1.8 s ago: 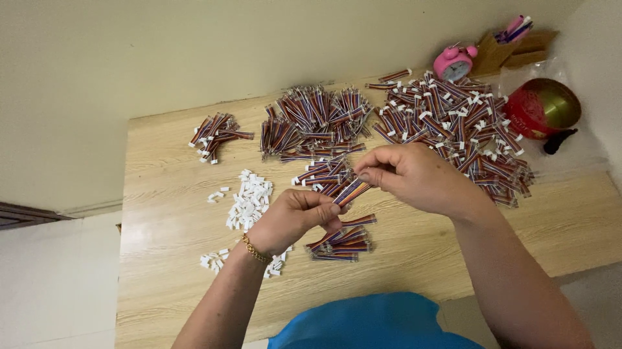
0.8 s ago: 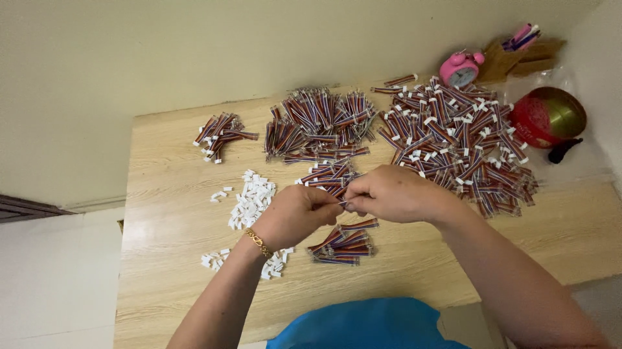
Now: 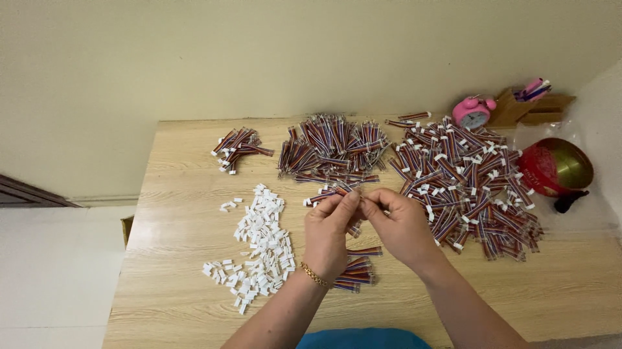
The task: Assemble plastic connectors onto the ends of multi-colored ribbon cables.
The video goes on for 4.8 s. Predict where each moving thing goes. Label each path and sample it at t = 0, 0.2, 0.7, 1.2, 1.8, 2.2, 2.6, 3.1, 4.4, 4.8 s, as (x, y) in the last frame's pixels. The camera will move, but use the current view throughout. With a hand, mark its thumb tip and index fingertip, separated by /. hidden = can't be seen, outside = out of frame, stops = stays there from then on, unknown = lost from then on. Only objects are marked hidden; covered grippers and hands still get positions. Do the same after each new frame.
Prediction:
multi-colored ribbon cable: (359, 197) (358, 197) (356, 201) (359, 201) (358, 203) (357, 202) (358, 204) (356, 208) (332, 237) (339, 233)
left hand: (357, 192)/(358, 202) (353, 193)/(355, 203) (349, 192)/(352, 195) (359, 200)/(361, 195) (355, 198)/(359, 193) (349, 197)/(356, 194) (351, 198)/(359, 197) (349, 203)/(355, 200) (329, 232)/(335, 236) (294, 238)/(289, 234)
right hand: (355, 203)/(352, 210) (358, 204)/(353, 211) (360, 208)/(353, 214) (363, 210)/(352, 206) (359, 212)/(351, 212) (359, 211)/(351, 211) (358, 210)/(350, 216) (356, 213)/(348, 218) (335, 246)/(332, 248) (344, 237)/(341, 240)

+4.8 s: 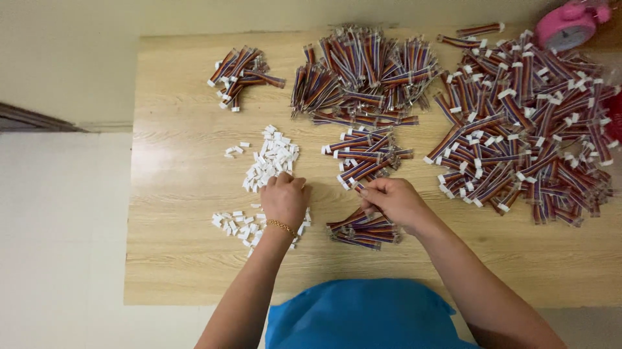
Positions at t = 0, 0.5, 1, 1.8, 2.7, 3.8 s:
multi-colored ribbon cable: (361, 189) (366, 190) (381, 191) (385, 193) (386, 195) (390, 195)
left hand: (309, 187)/(303, 183) (302, 188)/(299, 186) (353, 181)/(361, 166) (357, 180)/(368, 167) (358, 180)/(368, 168) (366, 189)/(370, 171)
right hand: (366, 195)/(363, 196) (371, 194)/(365, 198) (393, 196)/(390, 209) (398, 204)/(396, 218) (399, 209)/(398, 219) (408, 214)/(407, 219)

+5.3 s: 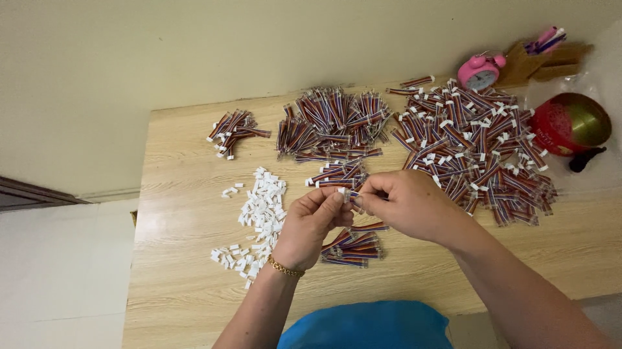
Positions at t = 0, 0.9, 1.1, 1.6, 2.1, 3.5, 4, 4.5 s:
right hand: (365, 203)/(368, 213) (370, 204)/(369, 209) (373, 197)/(363, 203) (367, 200)/(364, 201) (368, 198)/(370, 201) (368, 197)/(366, 212) (368, 200)/(366, 208) (370, 200)/(368, 205)

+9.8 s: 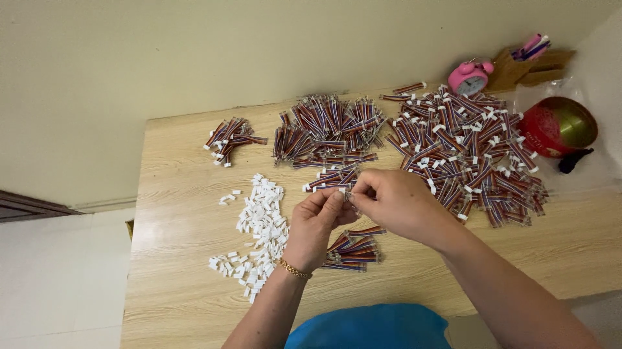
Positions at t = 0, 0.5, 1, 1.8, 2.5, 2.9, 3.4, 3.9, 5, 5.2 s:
right hand: (357, 199)/(356, 206) (361, 199)/(357, 209) (361, 197)/(358, 206) (360, 197)/(363, 206) (363, 197)/(366, 213) (359, 196)/(365, 209) (362, 179)/(362, 193) (363, 195)/(364, 206) (358, 199)/(356, 206) (361, 203)/(360, 215)

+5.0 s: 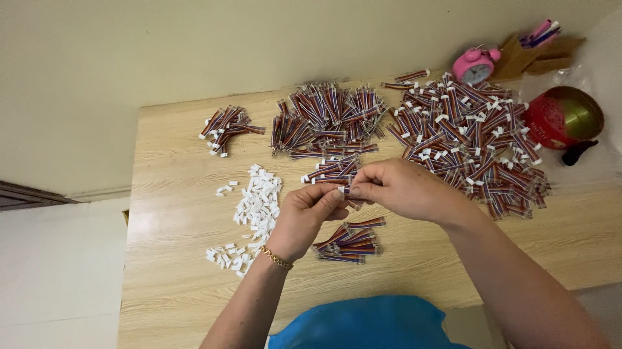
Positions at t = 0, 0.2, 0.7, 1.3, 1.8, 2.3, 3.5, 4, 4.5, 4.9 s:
multi-colored ribbon cable: (354, 192) (351, 192) (352, 196) (331, 180) (335, 174) hidden hidden hidden hidden hidden
white plastic connector: (341, 191) (341, 190) (344, 194) (312, 180) (316, 171) hidden hidden hidden hidden hidden
multi-colored ribbon cable: (364, 223) (364, 223) (364, 223) (364, 223) (364, 210) (357, 181) (368, 183) (367, 193) (347, 167) (342, 176)
left hand: (335, 193)/(342, 190) (334, 193)/(341, 190) (339, 199)/(346, 195) (310, 184)/(313, 186) (323, 189)/(316, 178) (356, 199)/(352, 190) (346, 199)/(351, 202) (358, 206)/(359, 204) (328, 180)/(329, 170) (344, 172)/(347, 183)
right hand: (359, 191)/(357, 198) (362, 195)/(360, 208) (361, 198)/(368, 213) (384, 199)/(387, 199) (376, 221)/(379, 213) (370, 184)/(359, 179) (383, 163)/(368, 147) (371, 189)/(369, 197) (359, 173)/(355, 184) (347, 181)/(343, 187)

